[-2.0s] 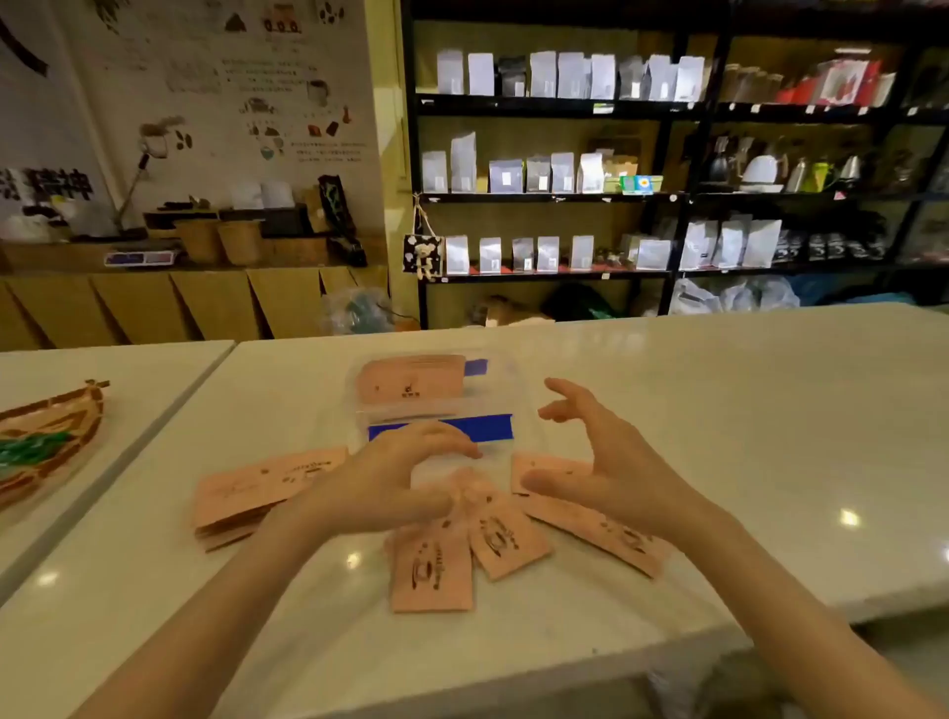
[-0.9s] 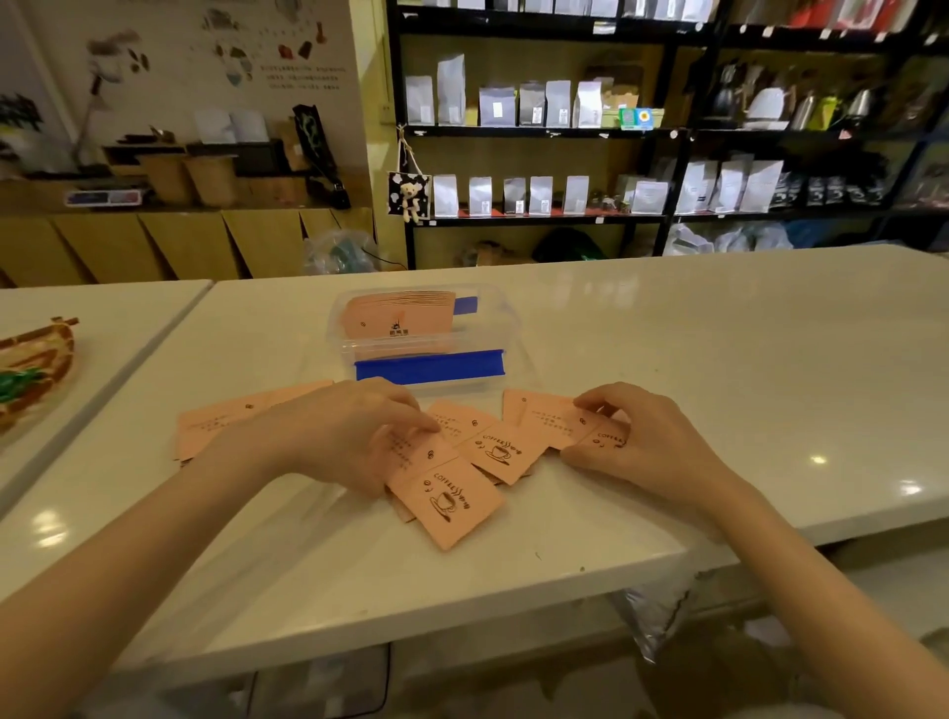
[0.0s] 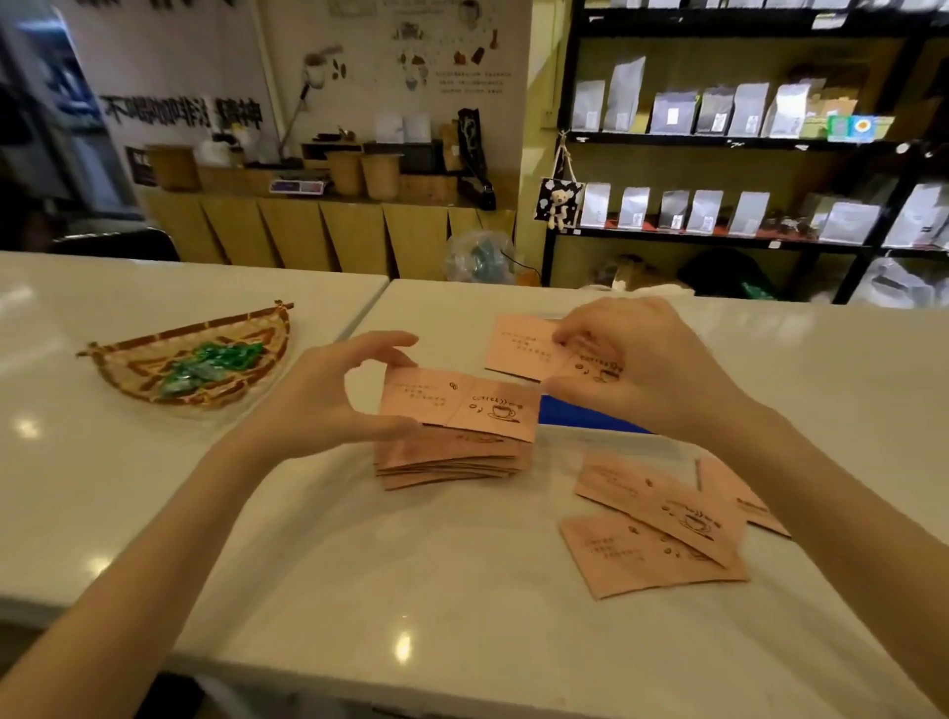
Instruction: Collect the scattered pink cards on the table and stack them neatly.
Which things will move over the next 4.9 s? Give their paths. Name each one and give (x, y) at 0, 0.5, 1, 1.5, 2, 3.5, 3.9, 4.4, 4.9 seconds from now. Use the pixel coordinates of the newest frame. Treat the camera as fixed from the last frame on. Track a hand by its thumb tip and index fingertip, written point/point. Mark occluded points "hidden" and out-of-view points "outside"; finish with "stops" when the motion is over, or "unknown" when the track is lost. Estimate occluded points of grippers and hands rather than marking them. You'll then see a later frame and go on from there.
pink card with cup drawing: (460, 403) (419, 447) hidden hidden hidden hidden hidden hidden hidden
pink card with cup drawing: (549, 353) (441, 415) (458, 430) (467, 439) (467, 439) hidden hidden hidden hidden
pink card with cup drawing: (649, 556) (649, 556) (649, 556) (649, 556) (645, 557) (439, 442) hidden hidden hidden
pink card with cup drawing: (660, 507) (660, 507) (660, 507) (654, 504) (648, 500) (468, 413) (465, 427) stops
pink card with company logo: (744, 495) (744, 495) (744, 495) (744, 495) (744, 495) (744, 495) (744, 495) (744, 495) (794, 514)
left hand: (433, 424)/(430, 332) (423, 461)/(408, 362) (466, 456)/(465, 381) (674, 598)/(660, 446) (663, 591)/(629, 479) (431, 455)/(421, 381) (453, 429)/(453, 359) (728, 480)/(724, 391) (776, 539)/(773, 458)
right hand: (536, 383)/(541, 343) (433, 443)/(429, 397) (475, 429)/(467, 391) (667, 521)/(644, 451) (677, 549)/(681, 475) (477, 443)/(481, 372) (489, 460)/(486, 380) (740, 474)/(728, 392) (834, 554)/(834, 484)

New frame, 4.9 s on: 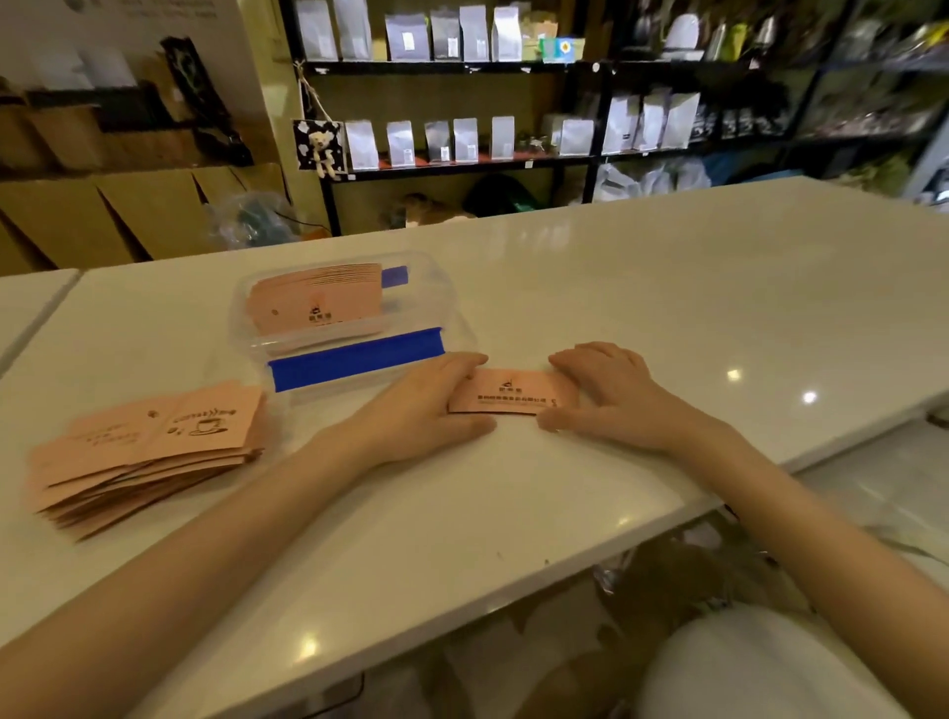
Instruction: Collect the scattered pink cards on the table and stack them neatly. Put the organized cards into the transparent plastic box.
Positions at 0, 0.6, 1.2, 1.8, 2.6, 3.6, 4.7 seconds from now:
stack of pink cards: (151, 463) (151, 463) (151, 463) (151, 463) (186, 461) (188, 466) (287, 428)
pink card with company logo: (513, 393) (506, 383) (264, 331) (117, 421) (172, 436) (174, 479) (284, 457)
left hand: (501, 419)/(493, 352) (483, 404)/(473, 336) (232, 367)/(196, 255) (46, 467)/(80, 402) (90, 455)/(135, 424) (104, 510)/(119, 435) (244, 480)/(218, 389)
right hand: (541, 414)/(545, 357) (540, 402)/(530, 352) (311, 360)/(295, 281) (146, 442)/(156, 370) (180, 416)/(189, 407) (197, 470)/(220, 414) (322, 456)/(317, 371)

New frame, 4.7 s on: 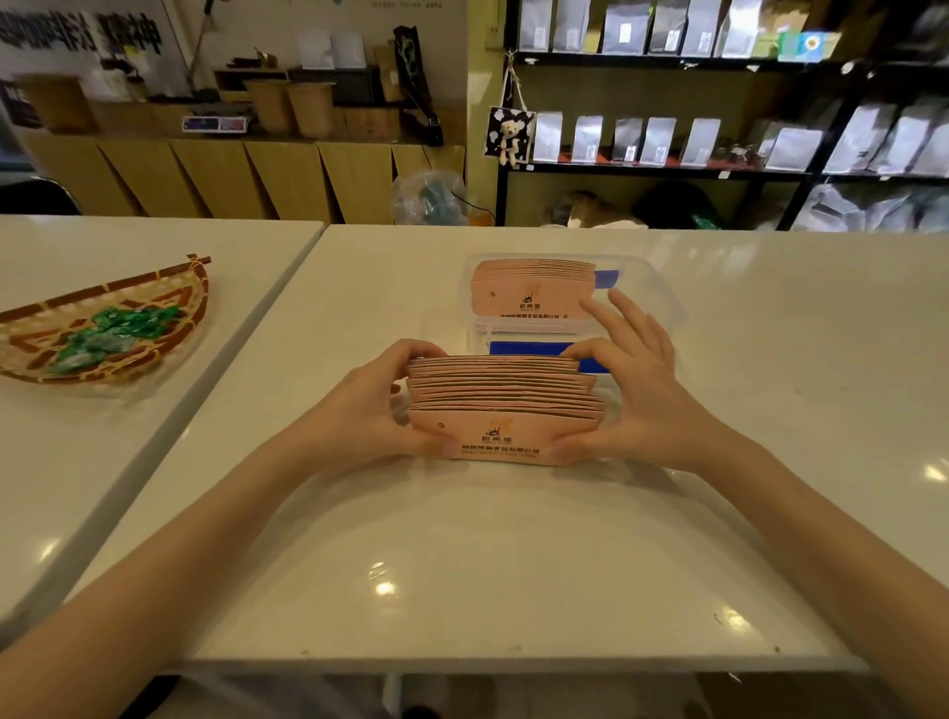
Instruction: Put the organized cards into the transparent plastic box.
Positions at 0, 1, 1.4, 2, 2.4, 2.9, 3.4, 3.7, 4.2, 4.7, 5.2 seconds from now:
stack of pink cards: (504, 409) (504, 406) (508, 409) (507, 413) (515, 400) (523, 396) (552, 259) (546, 299) (538, 315) stops
pink card with company logo: (501, 437) (501, 439) (506, 440) (505, 439) (514, 421) (523, 414) (551, 267) (546, 306) (539, 326) stops
left hand: (464, 448)/(456, 358) (485, 457)/(449, 344) (499, 465)/(460, 353) (481, 447)/(469, 369) (481, 422)/(478, 367) (498, 415)/(498, 362) (523, 262)/(525, 220) (521, 307)/(519, 268) (514, 324)/(523, 287) (500, 308)/(508, 278) (500, 312)/(506, 276)
right hand: (540, 448)/(544, 363) (533, 461)/(553, 345) (520, 462)/(536, 350) (553, 436)/(548, 364) (558, 410)/(557, 358) (565, 402)/(549, 356) (594, 248)/(583, 213) (580, 289)/(572, 259) (565, 319)/(557, 284) (569, 314)/(558, 276) (564, 313)/(558, 274)

